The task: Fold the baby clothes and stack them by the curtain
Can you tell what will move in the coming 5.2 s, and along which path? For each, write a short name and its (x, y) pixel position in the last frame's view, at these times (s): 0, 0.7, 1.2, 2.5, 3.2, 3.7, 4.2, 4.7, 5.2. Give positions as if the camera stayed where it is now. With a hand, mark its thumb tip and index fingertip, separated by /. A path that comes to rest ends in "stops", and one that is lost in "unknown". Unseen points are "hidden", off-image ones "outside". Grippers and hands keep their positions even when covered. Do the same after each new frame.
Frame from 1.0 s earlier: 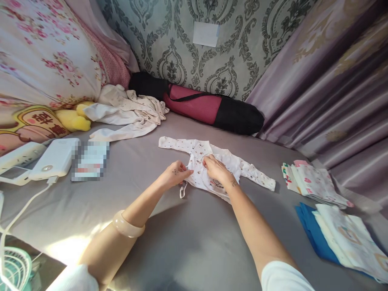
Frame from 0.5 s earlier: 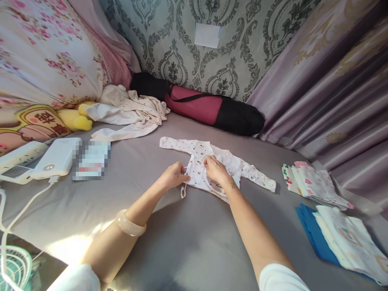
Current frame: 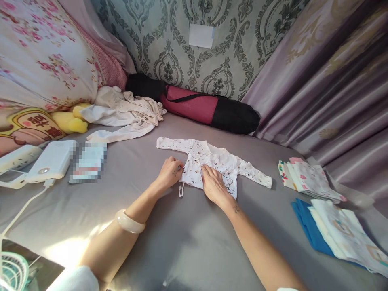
left hand: (181, 169)/(182, 169) (164, 155)/(160, 159) (186, 171)/(189, 170) (209, 182)/(211, 172) (208, 183)/(205, 170) (213, 195)/(217, 186) (209, 193)/(212, 189) (206, 178)/(209, 175) (227, 161)/(232, 161)
right hand: (206, 177)/(200, 167) (204, 178)/(201, 167) (198, 179)/(194, 168) (213, 183)/(212, 172) (236, 193)/(241, 182) (219, 175)/(221, 167) (222, 174)/(220, 166) (259, 170)/(254, 164) (260, 168)/(257, 165)

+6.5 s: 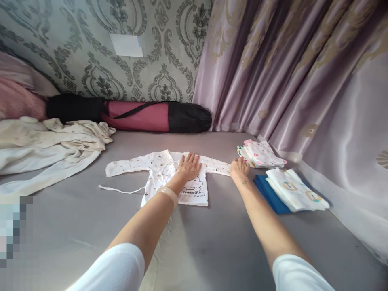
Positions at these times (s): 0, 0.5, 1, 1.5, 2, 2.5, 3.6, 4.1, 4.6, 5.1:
left hand: (201, 165)/(198, 157) (193, 160)/(194, 154) (107, 163)/(108, 165) (115, 162)/(110, 160) (102, 157)/(108, 153) (106, 161)/(112, 157) (167, 166)/(168, 158) (163, 164)/(159, 157) (147, 163)/(137, 158) (128, 162)/(114, 161)
right hand: (233, 163)/(232, 161) (204, 164)/(206, 158) (159, 160)/(161, 152) (151, 162)/(155, 154) (148, 164)/(152, 154) (147, 163)/(152, 155) (180, 162)/(185, 154) (184, 162)/(189, 154) (194, 161)/(202, 156) (209, 160)/(219, 158)

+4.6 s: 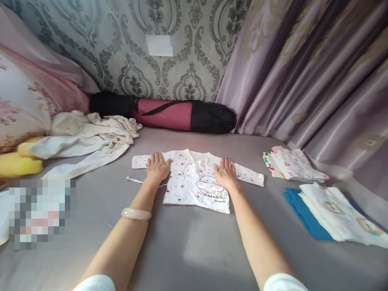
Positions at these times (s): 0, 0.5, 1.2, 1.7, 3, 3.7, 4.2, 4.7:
left hand: (169, 160)/(159, 155) (152, 158)/(140, 155) (164, 162)/(155, 153) (196, 190)/(192, 173) (176, 198)/(175, 184) (180, 190)/(182, 179) (136, 159)/(129, 163) (138, 162)/(131, 163)
right hand: (215, 164)/(224, 159) (231, 165)/(241, 163) (229, 168)/(235, 159) (206, 189)/(208, 173) (215, 198)/(218, 180) (240, 170)/(238, 164) (258, 177)/(261, 178) (256, 172)/(256, 170)

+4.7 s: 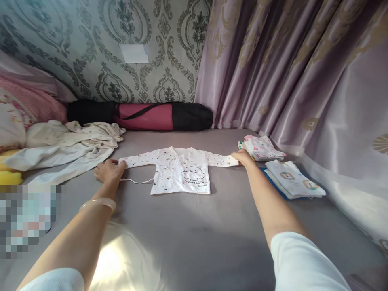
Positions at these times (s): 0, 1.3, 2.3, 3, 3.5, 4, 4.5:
right hand: (232, 158)/(232, 156) (181, 151)/(181, 148) (190, 152)/(185, 149) (185, 150)/(182, 147) (178, 158)/(179, 152) (174, 160)/(174, 154) (194, 152)/(197, 149)

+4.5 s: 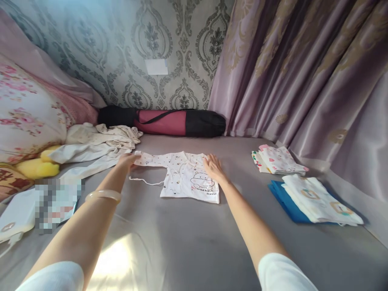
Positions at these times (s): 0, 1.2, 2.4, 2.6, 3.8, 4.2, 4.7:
left hand: (142, 154)/(138, 156) (182, 151)/(185, 149) (174, 152)/(177, 153) (173, 152)/(175, 154) (180, 159)/(177, 154) (181, 159)/(175, 153) (180, 155)/(176, 151)
right hand: (205, 158)/(208, 155) (213, 166)/(216, 160) (199, 151)/(199, 150) (199, 151)/(199, 152) (203, 153)/(204, 154) (203, 157)/(203, 157) (203, 152)/(204, 153)

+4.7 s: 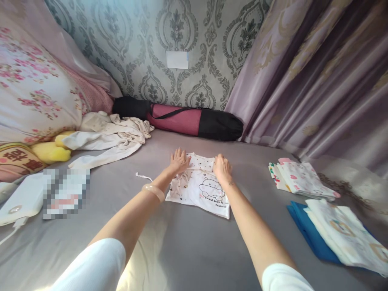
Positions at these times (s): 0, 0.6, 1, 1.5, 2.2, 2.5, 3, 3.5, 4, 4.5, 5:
white patterned baby shirt: (200, 184) (200, 183) (200, 183) (200, 183) (200, 183) (200, 183) (200, 185) (201, 183) (201, 183) (199, 209) (200, 187)
left hand: (191, 157)/(186, 151) (193, 165)/(188, 157) (182, 158)/(181, 154) (179, 181)/(178, 171) (161, 198)/(166, 188) (148, 188)/(147, 189) (178, 185)/(183, 178) (171, 196)/(176, 197) (169, 194)/(176, 189) (160, 230)/(166, 229) (182, 172)/(180, 175)
right hand: (216, 157)/(216, 158) (199, 167)/(203, 160) (209, 165)/(211, 156) (202, 174)/(202, 164) (230, 222)/(223, 210) (229, 223)/(223, 212) (228, 222)/(222, 212) (228, 216)/(223, 219) (238, 216)/(228, 210) (243, 247)/(235, 248) (233, 175)/(230, 182)

